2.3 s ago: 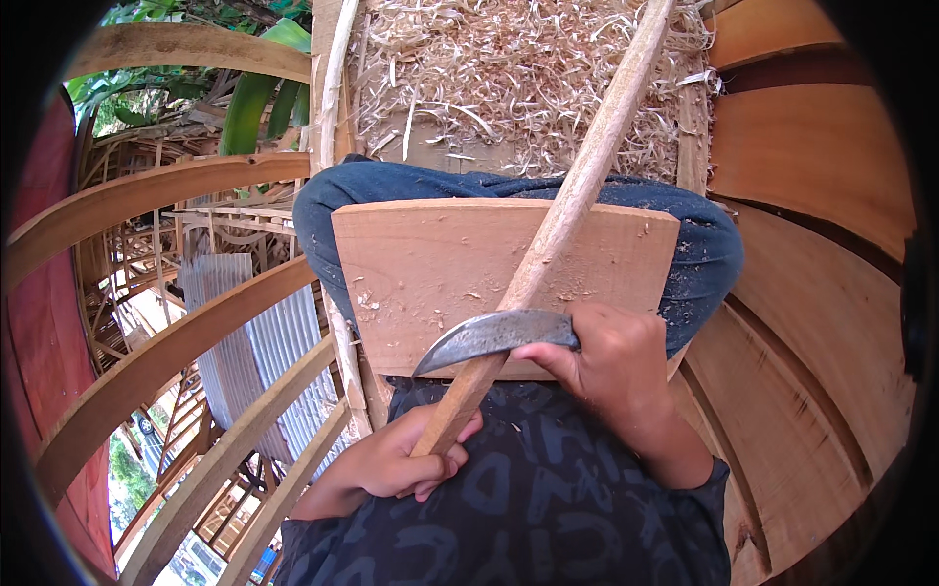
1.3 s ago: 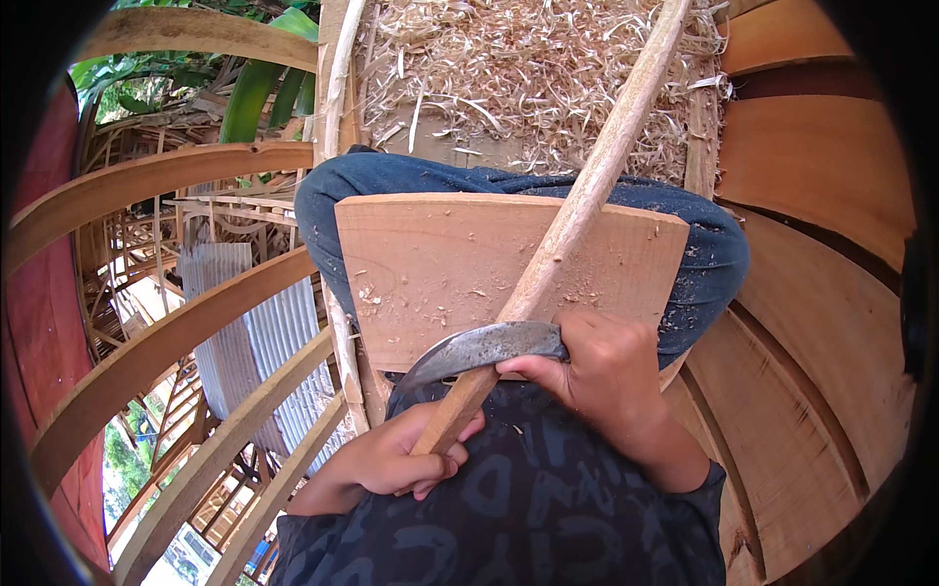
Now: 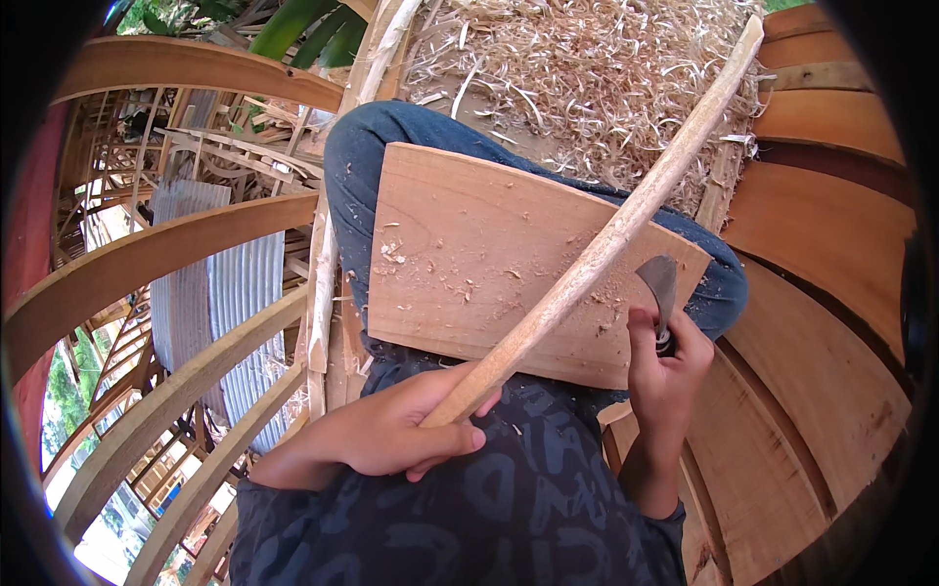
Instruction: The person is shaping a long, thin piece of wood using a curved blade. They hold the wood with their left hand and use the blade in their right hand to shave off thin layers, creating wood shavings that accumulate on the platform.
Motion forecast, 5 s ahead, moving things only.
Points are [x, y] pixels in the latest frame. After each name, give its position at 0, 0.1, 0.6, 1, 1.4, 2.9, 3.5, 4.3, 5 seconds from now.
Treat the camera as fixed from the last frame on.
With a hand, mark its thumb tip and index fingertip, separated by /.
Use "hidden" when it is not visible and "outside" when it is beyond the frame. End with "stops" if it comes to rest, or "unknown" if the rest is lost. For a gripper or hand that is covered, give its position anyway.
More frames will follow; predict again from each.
long thin wooden stick: [605, 249] [604, 240] [609, 220] [606, 224] [608, 223] [550, 218] [545, 218] [536, 224] [542, 225]
curved steel knife: [662, 293] [679, 311] [551, 316] [540, 315] [595, 266] [699, 272] [588, 269] [558, 228] [553, 228]
left hand: [483, 441]/[486, 417] [473, 438]/[470, 384] [448, 437]/[478, 360] [431, 438]/[474, 395] [434, 434]/[484, 382] [425, 380]/[420, 333] [451, 354]/[419, 327] [451, 352]/[417, 331] [452, 362]/[427, 338]
right hand: [636, 308]/[638, 318] [647, 308]/[639, 326] [543, 342]/[597, 347] [555, 319]/[609, 337] [582, 282]/[641, 304] [666, 275]/[668, 317] [575, 300]/[598, 321] [551, 269]/[598, 303] [560, 263]/[604, 296]

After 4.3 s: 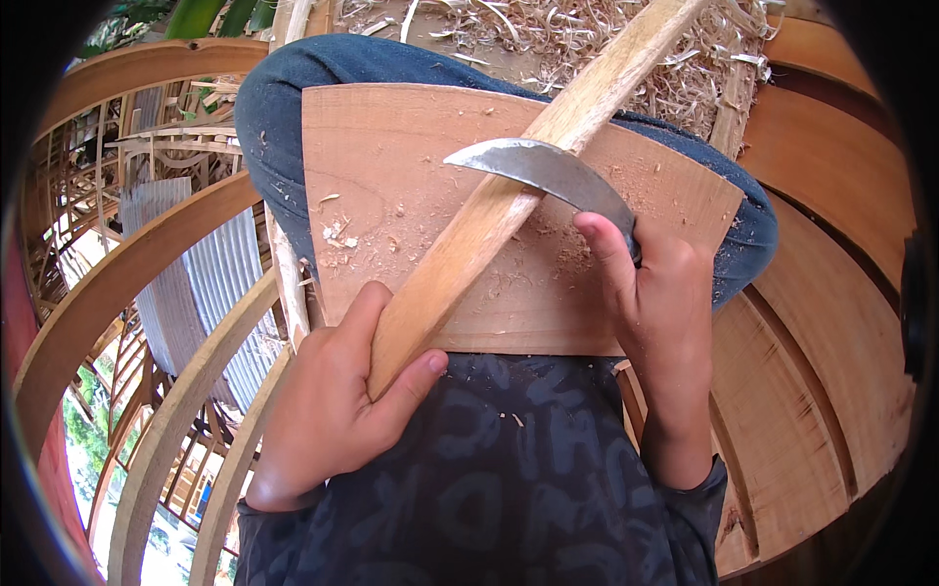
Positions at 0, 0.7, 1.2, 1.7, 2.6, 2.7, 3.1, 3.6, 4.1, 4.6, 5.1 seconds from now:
long thin wooden stick: [531, 168] [539, 169] [541, 174] [544, 184] [535, 194] [536, 190] [530, 201] [530, 211] [527, 207] [527, 213] [525, 218]
curved steel knife: [560, 171] [554, 171] [543, 216] [515, 244] [669, 147] [571, 196] [646, 177] [509, 283] [555, 224] [479, 300] [570, 211]
left hand: [439, 358]/[392, 333] [442, 372]/[407, 339] [449, 370]/[408, 342] [458, 370]/[414, 339] [457, 372]/[415, 342] [457, 374]/[415, 344] [441, 391]/[403, 357] [446, 387]/[408, 354] [444, 389]/[408, 352] [443, 380]/[411, 339] [444, 391]/[414, 352]
right hand: [559, 231]/[620, 265] [570, 221]/[627, 257] [571, 255]/[629, 281] [558, 259]/[614, 286] [658, 189]/[687, 252] [584, 254]/[633, 289] [639, 224]/[675, 282] [538, 308]/[610, 330] [576, 252]/[641, 294] [498, 323]/[587, 333] [579, 245]/[642, 292]

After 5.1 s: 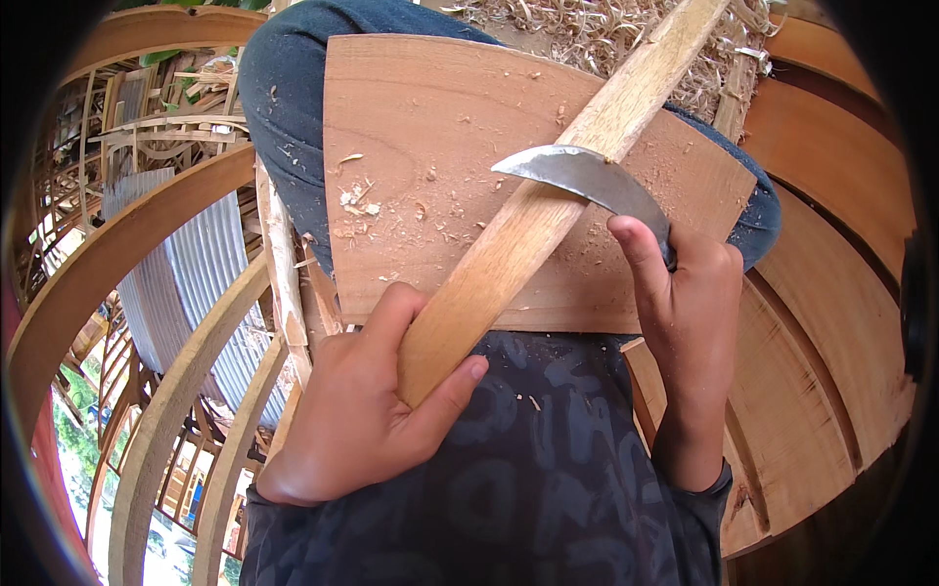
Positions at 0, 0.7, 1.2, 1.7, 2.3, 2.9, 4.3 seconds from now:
long thin wooden stick: [560, 182] [548, 182] [544, 175] [531, 185] [532, 183] [522, 182] [504, 173]
curved steel knife: [599, 179] [558, 172] [582, 139] [566, 133] [520, 202] [522, 182] [538, 143]
left hand: [474, 367]/[440, 326] [472, 358]/[434, 313] [464, 353]/[425, 312] [460, 350]/[422, 318] [464, 351]/[425, 314] [455, 346]/[420, 309] [442, 342]/[403, 315]
right hand: [611, 212]/[667, 263] [576, 218]/[646, 261] [582, 196]/[653, 239] [599, 169]/[649, 229] [554, 238]/[634, 266] [549, 227]/[626, 262] [594, 177]/[644, 226]

